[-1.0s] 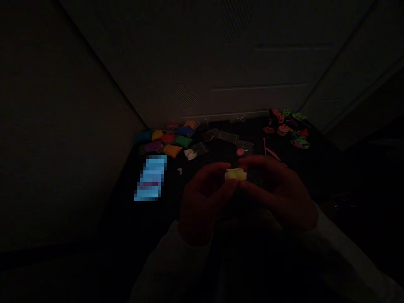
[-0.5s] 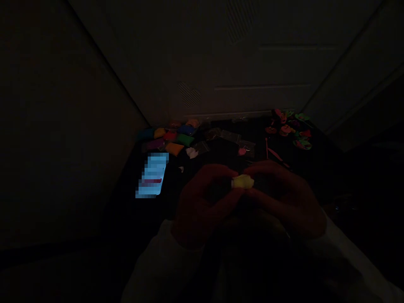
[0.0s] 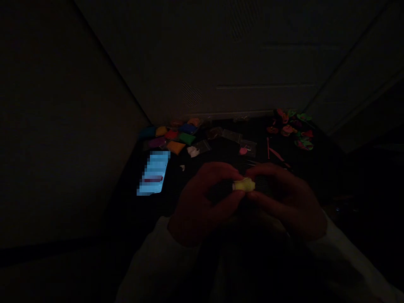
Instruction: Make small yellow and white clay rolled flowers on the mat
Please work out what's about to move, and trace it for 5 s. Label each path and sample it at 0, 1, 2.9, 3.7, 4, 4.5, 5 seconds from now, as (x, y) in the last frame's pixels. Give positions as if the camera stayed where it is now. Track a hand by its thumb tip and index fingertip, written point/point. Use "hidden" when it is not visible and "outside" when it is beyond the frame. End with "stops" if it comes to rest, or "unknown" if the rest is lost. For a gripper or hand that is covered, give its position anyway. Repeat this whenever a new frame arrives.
yellow and white clay roll: (244, 184) (223, 174) (239, 168) (233, 167) (236, 167) (236, 167) (239, 166)
pink spatula-tipped sculpting tool: (268, 149) (268, 149) hidden (289, 221) (302, 218) (297, 221) (296, 220)
left hand: (238, 194)/(241, 178) (226, 180)/(217, 168) (237, 175)/(221, 145) (237, 175)/(219, 154) (239, 178)/(220, 155) stops
right hand: (250, 196)/(247, 176) (265, 163)/(261, 157) unknown

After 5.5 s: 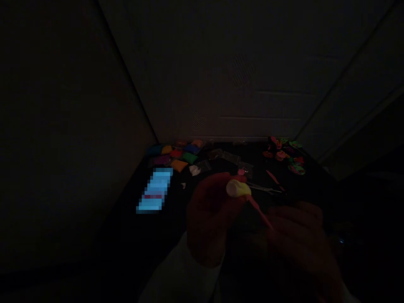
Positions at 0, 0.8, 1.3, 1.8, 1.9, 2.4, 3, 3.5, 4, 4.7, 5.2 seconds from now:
yellow and white clay roll: (238, 189) (247, 196) (247, 197) (243, 193) (244, 194) (243, 192) (243, 190) (243, 194) (247, 203) (238, 194) (235, 195)
pink spatula-tipped sculpting tool: (281, 239) (286, 236) (286, 238) (302, 210) (301, 207) (285, 207) (280, 203) (286, 210) (292, 210) stops
left hand: (241, 198)/(226, 178) (253, 207)/(240, 183) (253, 209)/(240, 184) (239, 196)/(234, 168) (239, 197)/(236, 168) (237, 194)/(233, 167) (245, 197)/(233, 171) (245, 199)/(240, 176) (252, 214)/(244, 179) (235, 198)/(230, 170) (233, 197)/(230, 173)
right hand: (276, 245)/(259, 238) (280, 237)/(268, 233) (282, 242)/(269, 238) (325, 215)/(302, 212) (310, 205)/(301, 205) (287, 208)/(285, 206) (283, 204)/(282, 203) (291, 213)/(288, 209) (299, 212)/(296, 212) stops

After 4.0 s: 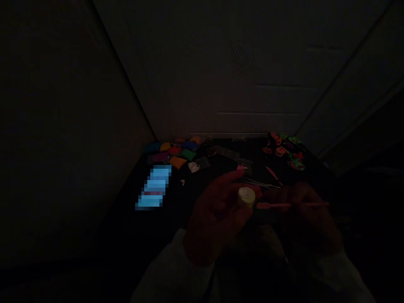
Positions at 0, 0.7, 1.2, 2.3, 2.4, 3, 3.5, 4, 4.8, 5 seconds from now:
yellow and white clay roll: (246, 198) (236, 189) (234, 190) (233, 189) (233, 189) (236, 189) (232, 182) (233, 184) (223, 187) (222, 185)
pink spatula-tipped sculpting tool: (292, 205) (292, 206) (291, 206) (286, 203) (284, 202) (282, 203) (278, 200) (274, 200) (247, 194) (246, 190)
left hand: (251, 209)/(242, 173) (234, 193)/(229, 165) (232, 192)/(229, 168) (231, 191)/(226, 181) (231, 191)/(226, 184) (233, 191)/(233, 175) (225, 183)/(231, 179) (228, 183)/(231, 181) (225, 194)/(220, 184) (222, 191)/(219, 183)
right hand: (300, 206)/(296, 206) (300, 209)/(296, 206) (298, 208)/(294, 206) (289, 205)/(284, 201) (285, 204)/(282, 201) (283, 205)/(279, 201) (279, 200)/(279, 198) (273, 203)/(274, 200) (253, 203)/(246, 196) (248, 200)/(242, 194)

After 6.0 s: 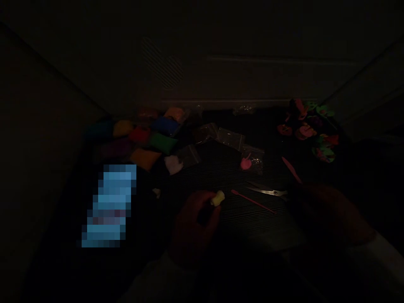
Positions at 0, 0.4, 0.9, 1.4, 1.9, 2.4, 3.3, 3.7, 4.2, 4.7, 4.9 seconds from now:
yellow and white clay roll: (218, 199) (216, 198) (215, 201) (214, 208) (215, 209) (215, 212) (215, 220) (216, 220) (220, 208) stops
pink spatula-tipped sculpting tool: (254, 202) (254, 202) (250, 199) (248, 203) (243, 210) (244, 211) (249, 225) (249, 215) (256, 212) stops
left hand: (217, 209)/(214, 196) (214, 209)/(212, 197) (215, 209)/(212, 196) (212, 211)/(211, 192) (216, 213)/(213, 194) (217, 219)/(214, 197) (217, 232)/(213, 199) (217, 230)/(214, 199) (221, 216)/(221, 193) stops
right hand: (301, 202)/(294, 189) (283, 218)/(276, 202) (261, 208)/(259, 202) (264, 211)/(251, 203) (258, 216)/(245, 211) (259, 216)/(245, 209) (266, 224)/(254, 220) (265, 219)/(253, 215) (271, 218)/(261, 212) stops

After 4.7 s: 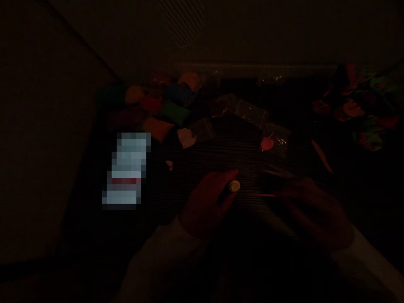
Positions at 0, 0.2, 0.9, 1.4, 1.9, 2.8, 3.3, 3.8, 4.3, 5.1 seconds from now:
yellow and white clay roll: (234, 186) (234, 185) (229, 185) (237, 196) (240, 203) (239, 201) (234, 201) (230, 194) (228, 191) (233, 188)
pink spatula-tipped sculpting tool: (271, 195) (271, 196) (267, 197) (272, 201) (270, 204) (271, 204) (268, 203) (267, 195) (266, 196) (266, 198)
left hand: (234, 193)/(238, 172) (233, 192)/(238, 171) (233, 196)/(226, 164) (238, 209)/(227, 164) (238, 211)/(237, 171) (240, 206)/(238, 173) (238, 206)/(235, 172) (234, 200)/(226, 171) (233, 195)/(224, 171) (237, 194)/(225, 174)
right hand: (287, 204)/(277, 196) (286, 203)/(277, 196) (284, 205)/(273, 197) (287, 212)/(275, 203) (282, 211)/(273, 206) (282, 210)/(272, 204) (280, 210)/(271, 203) (280, 205)/(272, 196) (279, 205)/(271, 196) (272, 206)/(265, 198)

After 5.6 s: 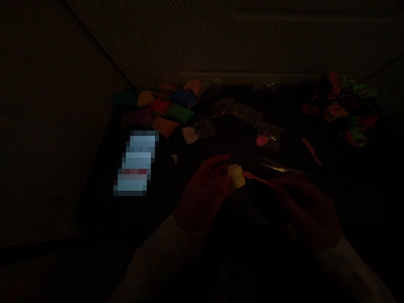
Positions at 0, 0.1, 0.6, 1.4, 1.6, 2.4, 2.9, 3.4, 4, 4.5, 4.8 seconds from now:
yellow and white clay roll: (237, 175) (240, 177) (252, 201) (253, 215) (253, 215) (251, 218) (256, 231) (269, 283) hidden hidden hidden
pink spatula-tipped sculpting tool: (271, 183) (279, 186) (287, 209) (291, 218) (291, 218) (301, 213) (300, 229) (320, 262) outside hidden hidden
left hand: (231, 176)/(227, 157) (235, 180)/(230, 157) (250, 208)/(238, 167) (254, 228)/(240, 175) (253, 228)/(241, 177) (251, 228)/(238, 178) (253, 236)/(241, 190) (265, 283)/(253, 228) unknown
right hand: (276, 192)/(271, 184) (284, 195)/(280, 186) (287, 221)/(290, 217) (290, 225)/(297, 224) (291, 226)/(298, 224) (296, 224)/(305, 222) (294, 237)/(304, 238) (315, 269)/(329, 282) unknown

